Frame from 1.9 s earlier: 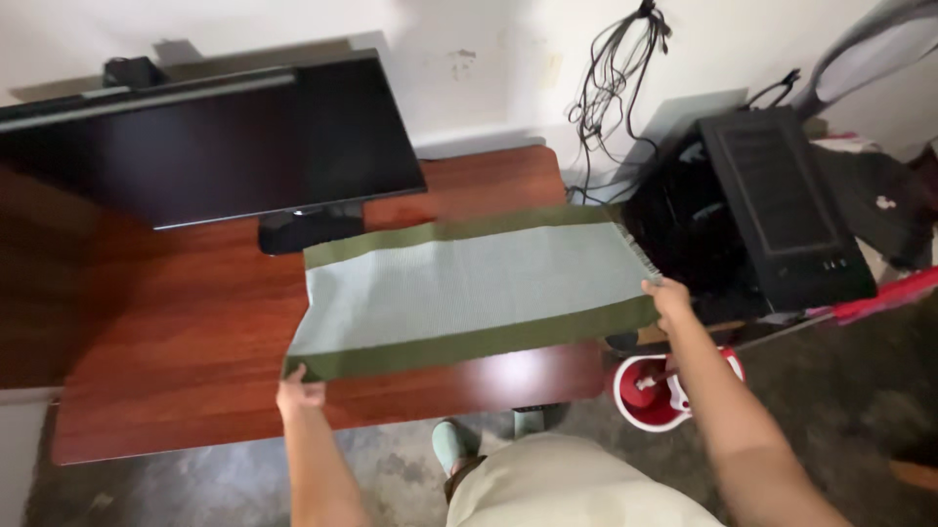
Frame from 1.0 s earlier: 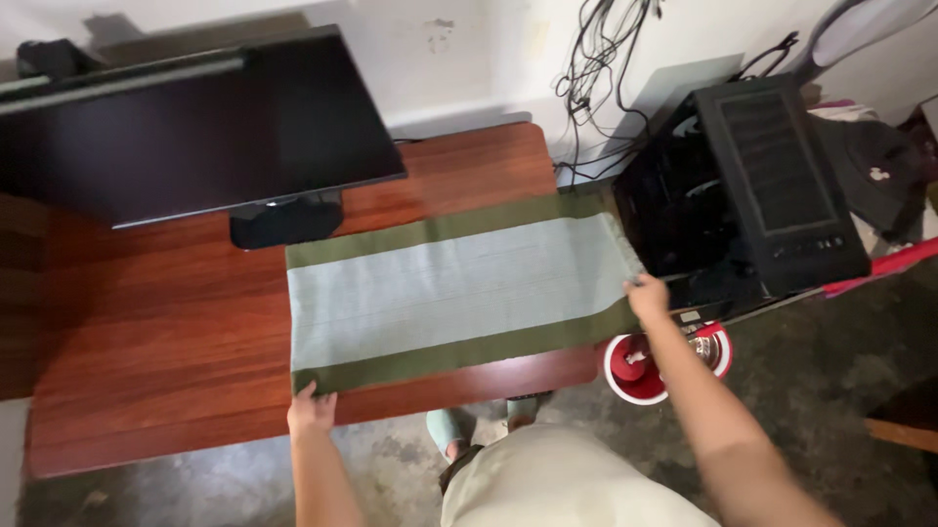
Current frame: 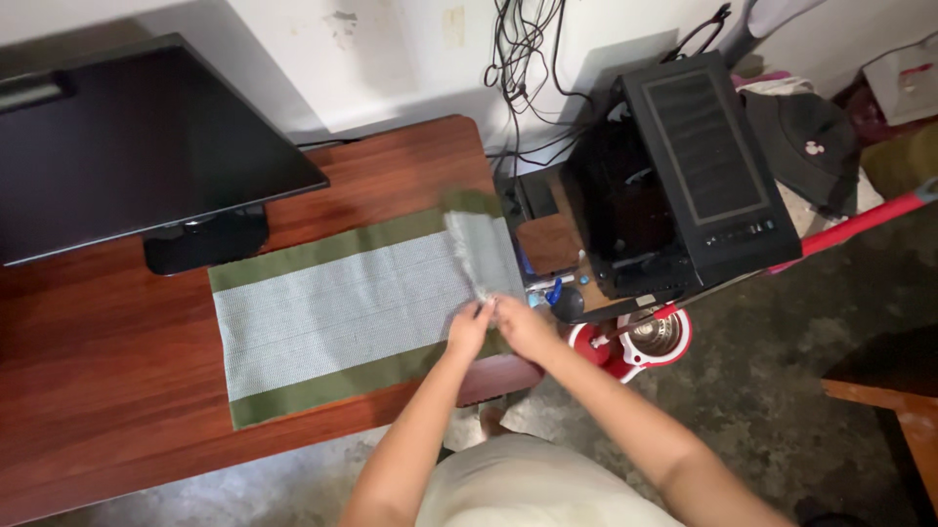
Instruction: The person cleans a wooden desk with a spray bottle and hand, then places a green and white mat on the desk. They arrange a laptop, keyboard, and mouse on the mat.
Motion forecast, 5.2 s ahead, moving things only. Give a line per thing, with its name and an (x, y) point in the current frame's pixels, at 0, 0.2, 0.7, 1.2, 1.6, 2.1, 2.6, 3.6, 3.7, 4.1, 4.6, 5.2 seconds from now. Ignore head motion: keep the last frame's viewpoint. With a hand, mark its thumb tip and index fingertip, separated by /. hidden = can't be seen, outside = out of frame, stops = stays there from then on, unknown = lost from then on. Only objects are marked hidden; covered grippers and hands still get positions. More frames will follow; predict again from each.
green and white striped mat: (369, 309) (367, 313) (372, 305) (371, 307) (375, 308) (378, 302) (368, 303) (204, 354) (208, 344) (88, 373) (68, 346) (154, 354)
left hand: (491, 303)/(478, 305) (477, 299)/(463, 303) (475, 305)/(460, 305) (482, 320)/(466, 298) (486, 320)/(473, 289) (482, 321)/(478, 294) (393, 324)/(397, 301) outside outside outside outside outside
right hand: (496, 318)/(491, 310) (520, 296)/(519, 288) (528, 294)/(529, 291) (503, 304)/(514, 272) (504, 297)/(517, 266) (508, 289)/(517, 265) (465, 298)/(467, 275) (109, 404)/(118, 402) (69, 388)/(82, 397) outside outside outside

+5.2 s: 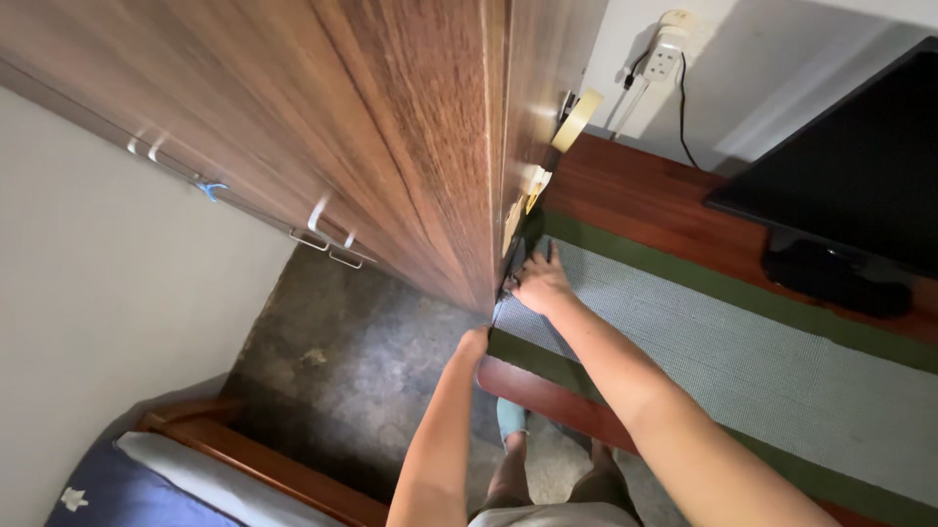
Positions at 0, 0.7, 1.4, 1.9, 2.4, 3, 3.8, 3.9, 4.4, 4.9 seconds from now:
green and white striped mat: (791, 395) (790, 381) (789, 374) (792, 385) (781, 393) stops
left hand: (490, 320)/(496, 324) (507, 329)/(498, 313) (504, 327)/(493, 315) (501, 340)/(494, 312) (540, 362)/(514, 326) (618, 382)/(612, 343) (664, 343)/(647, 311) (668, 340)/(649, 308) (731, 348)/(728, 310) (600, 270)/(583, 239)
right hand: (510, 288)/(523, 279) (523, 261)/(525, 247) (519, 260)/(523, 259) (515, 299)/(514, 295) (660, 406)/(674, 387) (722, 403)/(742, 381) (824, 413)/(853, 391) (825, 414)/(853, 392) (772, 379)/(786, 353) (750, 349)/(764, 323)

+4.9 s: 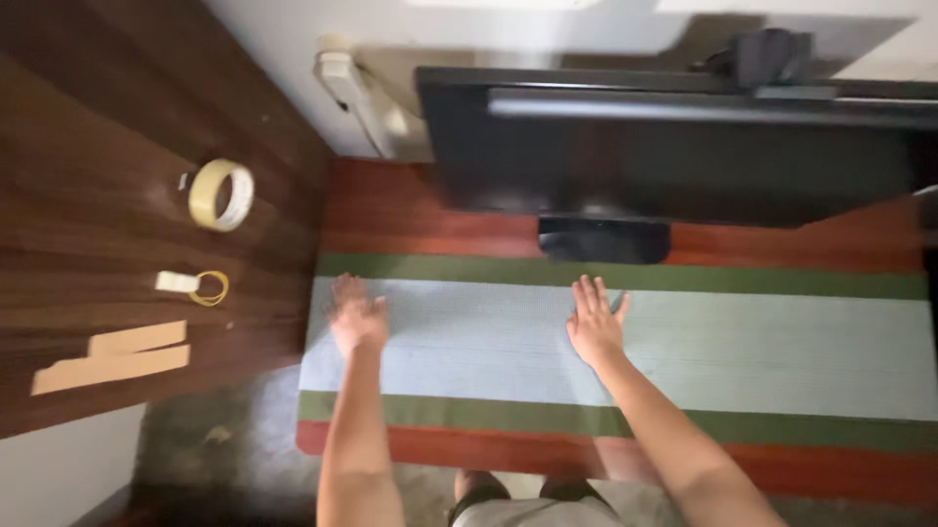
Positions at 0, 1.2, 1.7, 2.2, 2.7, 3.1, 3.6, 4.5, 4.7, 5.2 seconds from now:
left hand: (390, 295)/(365, 269) (407, 362)/(395, 331) (418, 349)/(405, 320) (523, 352)/(515, 318) (614, 315)/(598, 283) (630, 309)/(613, 276) (645, 303)/(628, 272) (778, 395)/(761, 360) (769, 402)/(751, 366) (637, 465)/(609, 443)
right hand: (566, 312)/(572, 281) (449, 340)/(453, 305) (623, 372)/(661, 355) (644, 370)/(671, 343) (646, 346)/(660, 313) (765, 340)/(803, 325) (831, 289)/(871, 277) (829, 421)/(836, 382) outside (829, 404)/(827, 377)

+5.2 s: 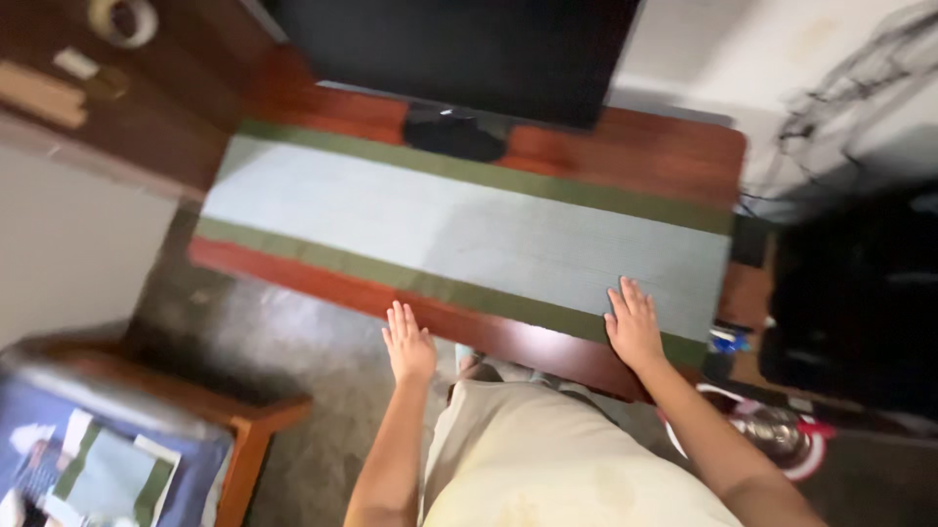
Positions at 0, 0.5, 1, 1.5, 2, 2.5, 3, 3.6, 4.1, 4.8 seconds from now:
black computer monitor: (447, 51) (447, 51) (447, 51) (447, 51) (447, 51) (447, 51) (465, 32) (467, 21) (461, 18) (466, 31)
left hand: (425, 332)/(404, 305) (356, 294)/(335, 274) (330, 244)/(315, 214) unknown
right hand: (608, 315)/(614, 290) (534, 297)/(554, 269) (538, 292)/(572, 273) (540, 288)/(575, 270) (543, 278)/(580, 263) (637, 150)/(618, 151) (631, 130)/(613, 117) (640, 125)/(615, 111) (641, 120)/(613, 111) (615, 275)/(637, 272)

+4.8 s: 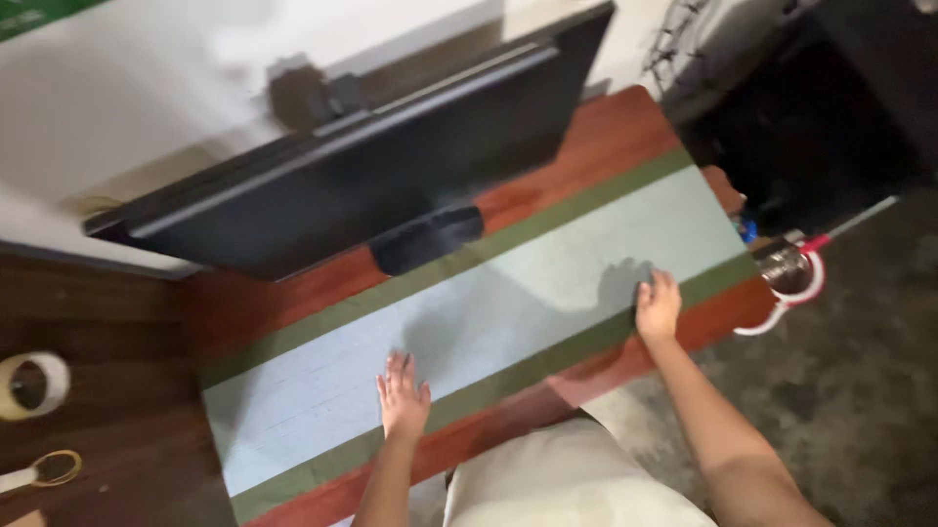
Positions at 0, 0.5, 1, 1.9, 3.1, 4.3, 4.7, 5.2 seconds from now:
left hand: (424, 386)/(410, 358) (511, 403)/(492, 382) (671, 391)/(671, 382) (698, 356)/(688, 357) (603, 437)/(592, 423) (380, 411)/(363, 387) (299, 429)/(278, 405) (233, 377)/(205, 356)
right hand: (641, 281)/(654, 266) (752, 303)/(771, 281) (785, 319)/(757, 319) (757, 323)/(737, 315) (693, 309)/(684, 282) (425, 382)/(412, 351) (417, 359)/(414, 333) (383, 354)/(379, 325)

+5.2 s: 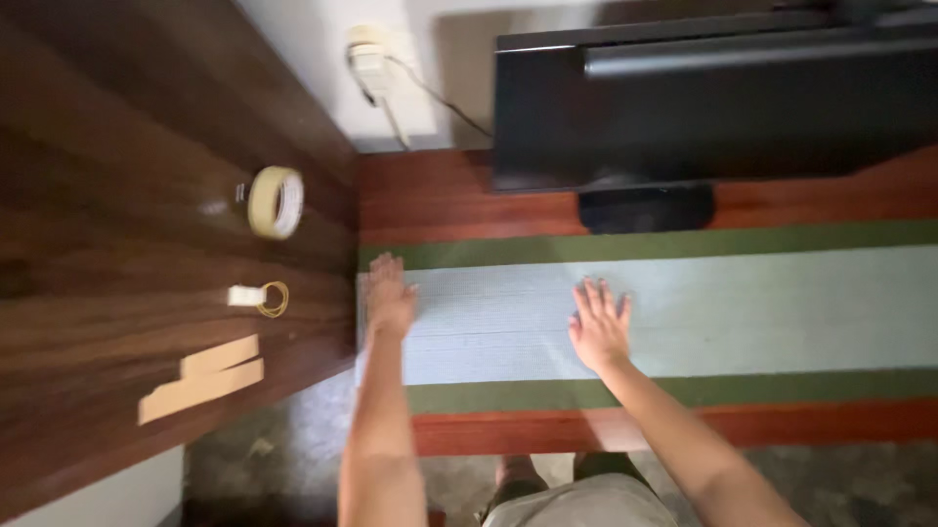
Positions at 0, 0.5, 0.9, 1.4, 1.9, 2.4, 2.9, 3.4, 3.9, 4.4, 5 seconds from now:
left hand: (416, 282)/(396, 251) (522, 342)/(514, 305) (613, 339)/(602, 303) (660, 307)/(644, 279) (736, 286)/(717, 257) (729, 284)/(709, 256) (727, 391)/(705, 358) (701, 420)/(686, 386) (780, 444)/(758, 403) outside outside
right hand: (573, 316)/(578, 285) (632, 329)/(651, 297) (643, 342)/(653, 308) outside (896, 271)/(916, 237) outside outside (884, 349)/(902, 319) (823, 360)/(822, 327) outside outside

